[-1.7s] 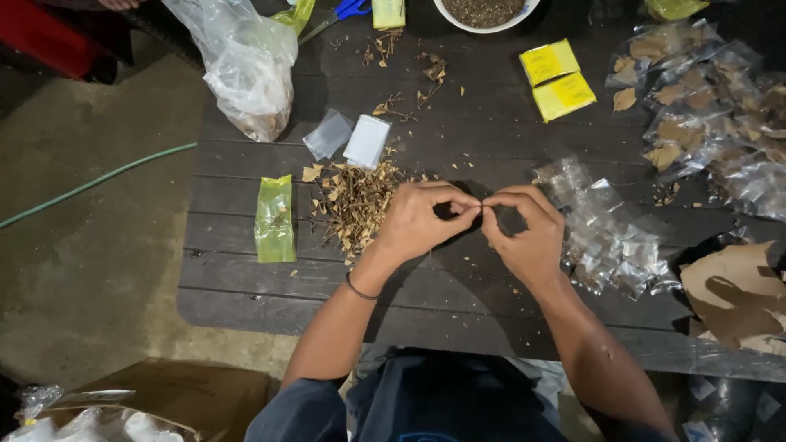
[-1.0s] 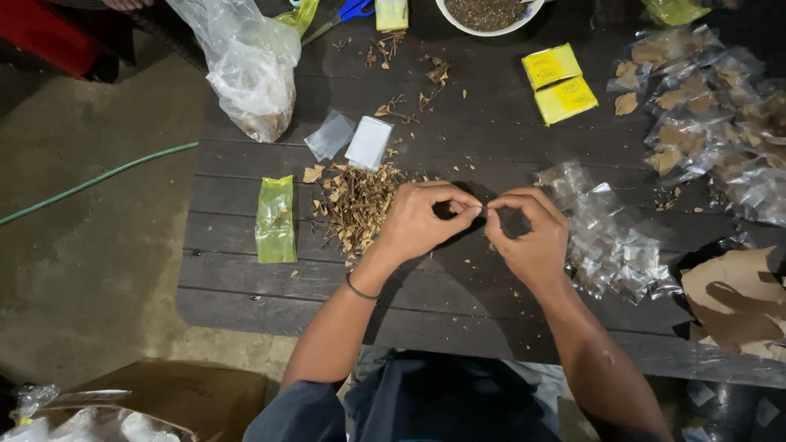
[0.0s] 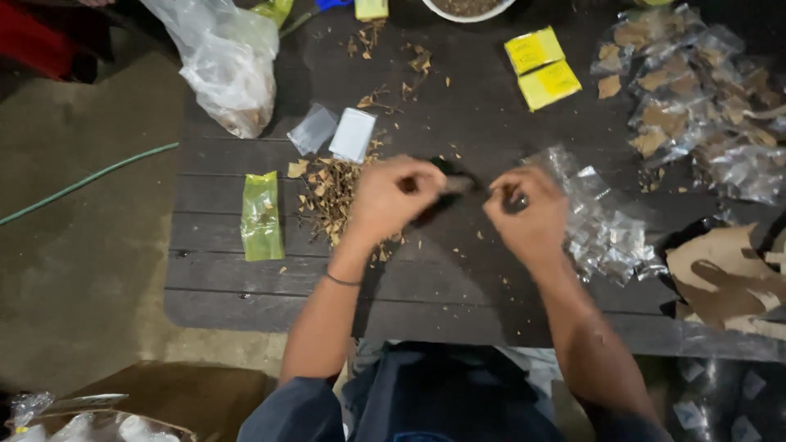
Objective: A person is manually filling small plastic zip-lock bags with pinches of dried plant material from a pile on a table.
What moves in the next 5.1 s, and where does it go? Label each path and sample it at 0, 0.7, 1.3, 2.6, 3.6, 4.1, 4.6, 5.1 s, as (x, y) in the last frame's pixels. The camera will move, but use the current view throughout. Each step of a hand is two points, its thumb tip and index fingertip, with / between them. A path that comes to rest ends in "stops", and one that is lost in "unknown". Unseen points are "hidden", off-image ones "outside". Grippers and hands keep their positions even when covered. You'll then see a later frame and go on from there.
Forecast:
small filled clear zip bag: (457, 184) (463, 208) (572, 225) hidden hidden hidden hidden hidden
left hand: (436, 184)/(443, 179) (459, 194)/(459, 191) (450, 186)/(454, 183) (450, 191)/(442, 176) (440, 191)/(445, 182) stops
right hand: (499, 189)/(495, 187) (474, 203)/(471, 201) (561, 221)/(570, 207) (430, 205)/(423, 193) stops

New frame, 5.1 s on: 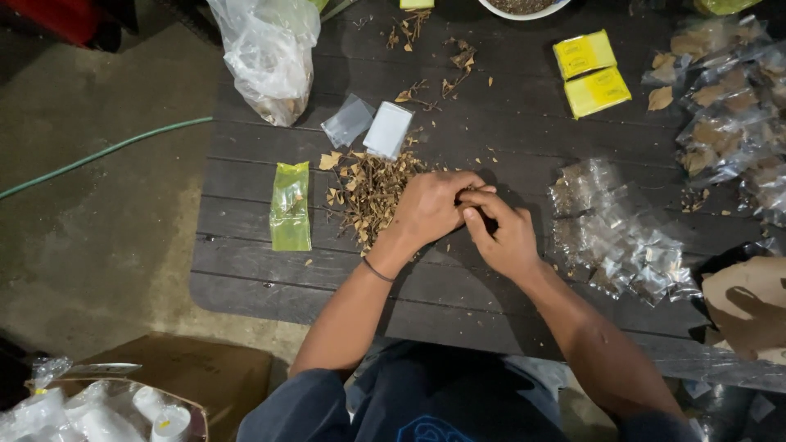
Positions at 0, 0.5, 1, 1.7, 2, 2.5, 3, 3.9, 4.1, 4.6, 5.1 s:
small filled clear zip bag: hidden hidden hidden (541, 91) (541, 91) (541, 91) (545, 95) (546, 173) (534, 184) (528, 190) (523, 185)
left hand: (479, 196)/(484, 188) (480, 196)/(485, 188) (481, 197)/(485, 187) (480, 195)/(488, 179) (495, 164)/(505, 150) (522, 124)/(525, 86) (527, 100)/(525, 88) (519, 178)/(520, 165) (517, 188)/(517, 178) (518, 198)/(514, 182) (512, 194)/(509, 180)
right hand: (470, 207)/(462, 198) (471, 207)/(461, 197) (472, 205)/(462, 197) (470, 208)/(461, 198) (483, 199)/(476, 178) (508, 193)/(509, 169) (512, 191)/(510, 170) (527, 183)/(539, 157) (520, 186)/(525, 171) (521, 191)/(518, 189) (525, 185)/(522, 184)

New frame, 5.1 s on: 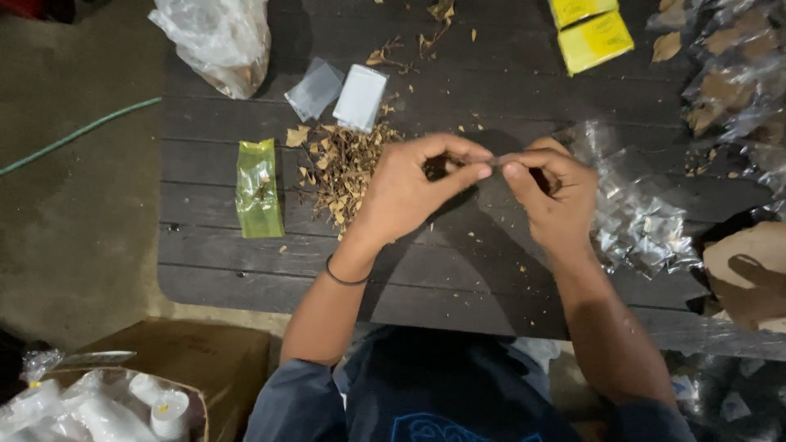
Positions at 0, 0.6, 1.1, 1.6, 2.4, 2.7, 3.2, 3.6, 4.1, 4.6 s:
small filled clear zip bag: (496, 166) (495, 152) (486, 168) (480, 154) (475, 155) (496, 164) (549, 207) (612, 252) hidden hidden
pile of small filled clear bags: (626, 203) (626, 203) (626, 203) (626, 203) (626, 203) (626, 203) (626, 203) (626, 203) (626, 203) (637, 215)
left hand: (489, 173)/(486, 156) (480, 154)/(479, 141) (463, 155)/(478, 145) (479, 161)/(479, 141) (457, 156)/(459, 150) (481, 172)/(482, 158) (512, 209)/(532, 182) (569, 236)/(571, 230) (598, 240)/(602, 205) (571, 248)/(587, 208)
right hand: (507, 160)/(503, 158) (494, 153)/(500, 148) (504, 154)/(492, 154) (489, 159)/(490, 148) (559, 134)/(561, 136) (501, 167)/(498, 165) (551, 217)/(555, 211) (609, 281)/(614, 269) (627, 295)/(648, 281) (632, 293)/(648, 271)

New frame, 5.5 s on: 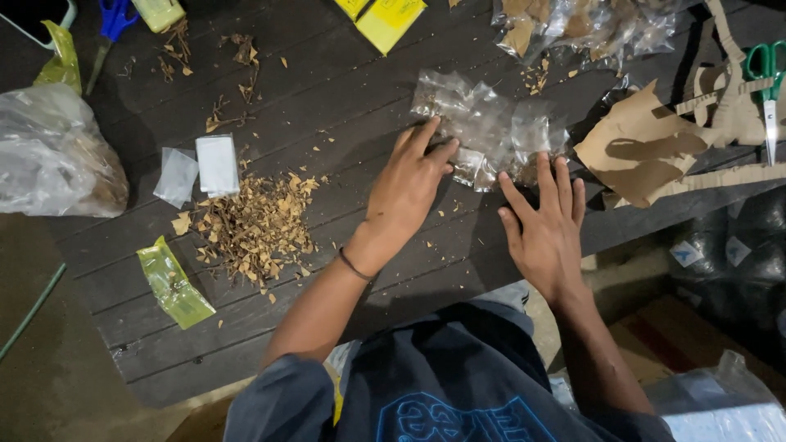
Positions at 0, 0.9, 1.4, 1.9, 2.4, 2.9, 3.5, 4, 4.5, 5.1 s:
small filled clear zip bag: hidden hidden hidden hidden hidden hidden (298, 51) (325, 49) (345, 182) (337, 190)
pile of small filled clear bags: (489, 133) (500, 109) (494, 105) stops
left hand: (450, 166)/(451, 144) (439, 121)/(447, 101) (416, 67)/(427, 41) (405, 95)/(420, 64) (346, 191)/(333, 190) (314, 190)/(315, 201) (316, 91)/(257, 48) (318, 63)/(311, 38) (333, 180)/(320, 142) (322, 202)/(319, 179)
right hand: (502, 207)/(503, 175) (517, 167)/(524, 141) (514, 189)/(512, 170) (504, 192)/(508, 168) (365, 199)/(356, 193) (357, 163)/(342, 158) (364, 154)/(354, 149) (373, 147)/(364, 141) (358, 170)/(356, 160) (349, 188)/(354, 179)

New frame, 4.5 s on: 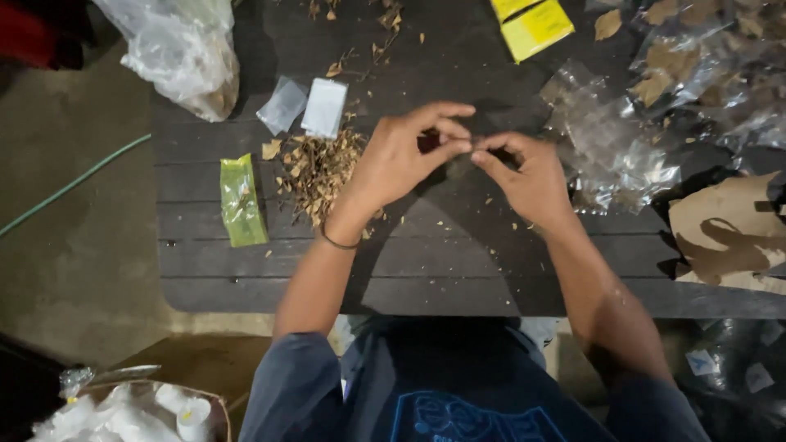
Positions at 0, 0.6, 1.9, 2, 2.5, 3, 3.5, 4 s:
small filled clear zip bag: (468, 157) (455, 162) (455, 167) (456, 166) (457, 162) (457, 165) (458, 164) (453, 172)
left hand: (467, 149)/(470, 110) (445, 167)/(449, 145) (438, 156)/(440, 144) (438, 157)/(440, 146) (443, 164)/(448, 146) (447, 164)/(452, 153) (439, 166)/(441, 162) (445, 172)/(447, 163)
right hand: (478, 152)/(478, 142) (461, 166)/(469, 160) (464, 156)/(468, 140) (468, 155)/(470, 140) (470, 156)/(473, 141) (463, 159)/(464, 152) (491, 155)/(487, 153) (469, 163)/(464, 160)

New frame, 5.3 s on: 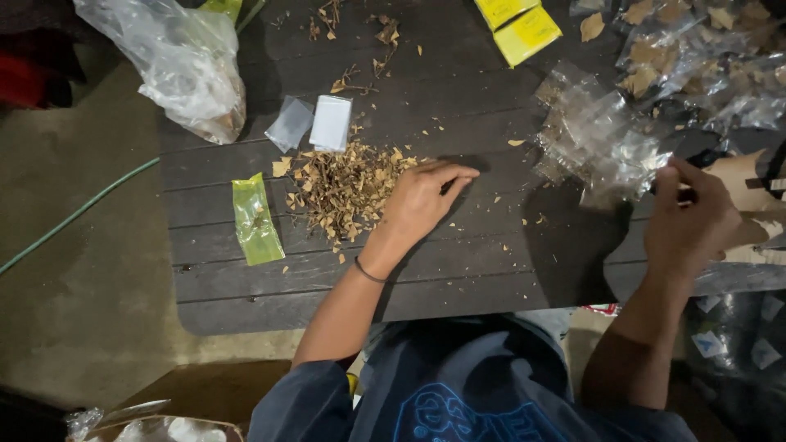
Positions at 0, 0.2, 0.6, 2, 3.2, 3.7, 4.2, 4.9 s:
small filled clear zip bag: (618, 192) (594, 205) stops
left hand: (468, 182)/(476, 175) (471, 180)/(469, 172) (482, 209)/(459, 209) (471, 199)/(458, 207) (472, 202)/(462, 204) (466, 201)/(458, 204) (465, 201)/(461, 204) (467, 201)/(466, 201)
right hand: (670, 170)/(672, 163) (647, 189)/(641, 178) (477, 183)/(467, 175) (469, 160)/(451, 167) stops

